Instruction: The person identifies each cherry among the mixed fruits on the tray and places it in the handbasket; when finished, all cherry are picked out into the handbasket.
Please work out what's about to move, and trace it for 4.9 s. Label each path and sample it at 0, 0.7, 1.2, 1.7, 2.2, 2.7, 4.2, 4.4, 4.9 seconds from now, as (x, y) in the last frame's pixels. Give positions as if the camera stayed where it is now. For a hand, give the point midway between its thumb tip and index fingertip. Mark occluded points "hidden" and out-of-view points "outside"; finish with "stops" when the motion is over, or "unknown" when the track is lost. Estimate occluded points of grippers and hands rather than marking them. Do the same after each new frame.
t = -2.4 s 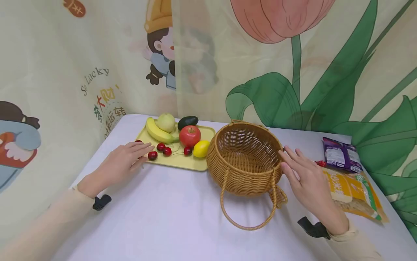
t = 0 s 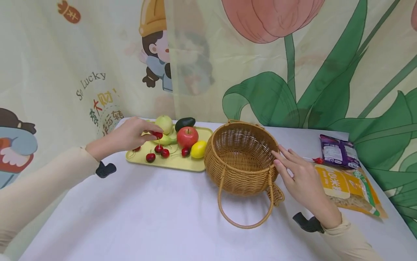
red cherry: (158, 135) (229, 125) (257, 138) (259, 151) (253, 154) (250, 161) stops
left hand: (158, 137) (230, 128) (259, 140) (260, 154) (259, 156) (260, 155) (129, 140) (128, 146) (135, 150)

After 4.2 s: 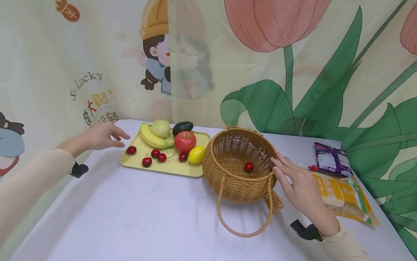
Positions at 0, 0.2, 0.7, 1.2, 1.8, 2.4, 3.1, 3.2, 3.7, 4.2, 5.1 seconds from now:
dark red cherry: (132, 150) (132, 150) (131, 151) (131, 152) (136, 140) (196, 125) (244, 135) (246, 138) (252, 151) (247, 155) hidden
left hand: (126, 143) (124, 150) (132, 153) (131, 154) (137, 143) (196, 127) (245, 136) (247, 139) (253, 153) (248, 159) (247, 157)

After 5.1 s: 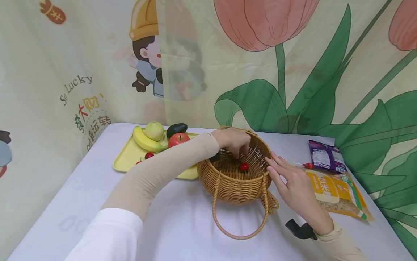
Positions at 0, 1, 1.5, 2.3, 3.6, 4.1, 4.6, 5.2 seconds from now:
dark red cherry: (139, 163) (139, 163) (139, 163) (140, 166) (135, 156) (162, 138) (205, 137) (227, 139)
left hand: (242, 158) (234, 138) (170, 145) (142, 168) (135, 159) (162, 141) (206, 138) (227, 142)

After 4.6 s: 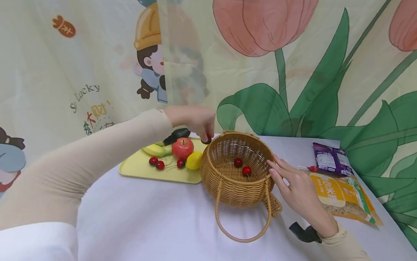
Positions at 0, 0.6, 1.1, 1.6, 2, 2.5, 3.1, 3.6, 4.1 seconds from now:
dark red cherry: (206, 140) (228, 141) (236, 154) hidden hidden hidden (236, 173) stops
left hand: (208, 141) (228, 145) (239, 156) (249, 166) (247, 165) (246, 167) (246, 167) (250, 164) (236, 142)

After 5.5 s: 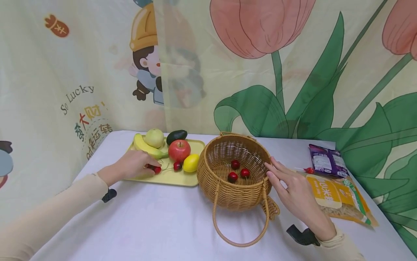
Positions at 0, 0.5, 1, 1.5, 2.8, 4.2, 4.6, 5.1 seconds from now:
red cherry: (157, 170) (157, 169) (158, 167) (153, 150) (235, 143) (243, 178) stops
left hand: (156, 172) (156, 172) (156, 170) (153, 154) (235, 145) (241, 170) stops

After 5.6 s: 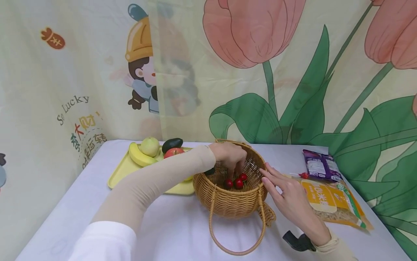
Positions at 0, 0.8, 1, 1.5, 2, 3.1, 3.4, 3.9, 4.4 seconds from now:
red cherry: (145, 172) (145, 172) (145, 172) (145, 172) (146, 173) (146, 174) (146, 173) (142, 163) (170, 145)
left hand: (235, 177) (217, 142) (189, 143) (141, 174) (143, 173) (145, 176) (145, 176) (143, 165) (168, 146)

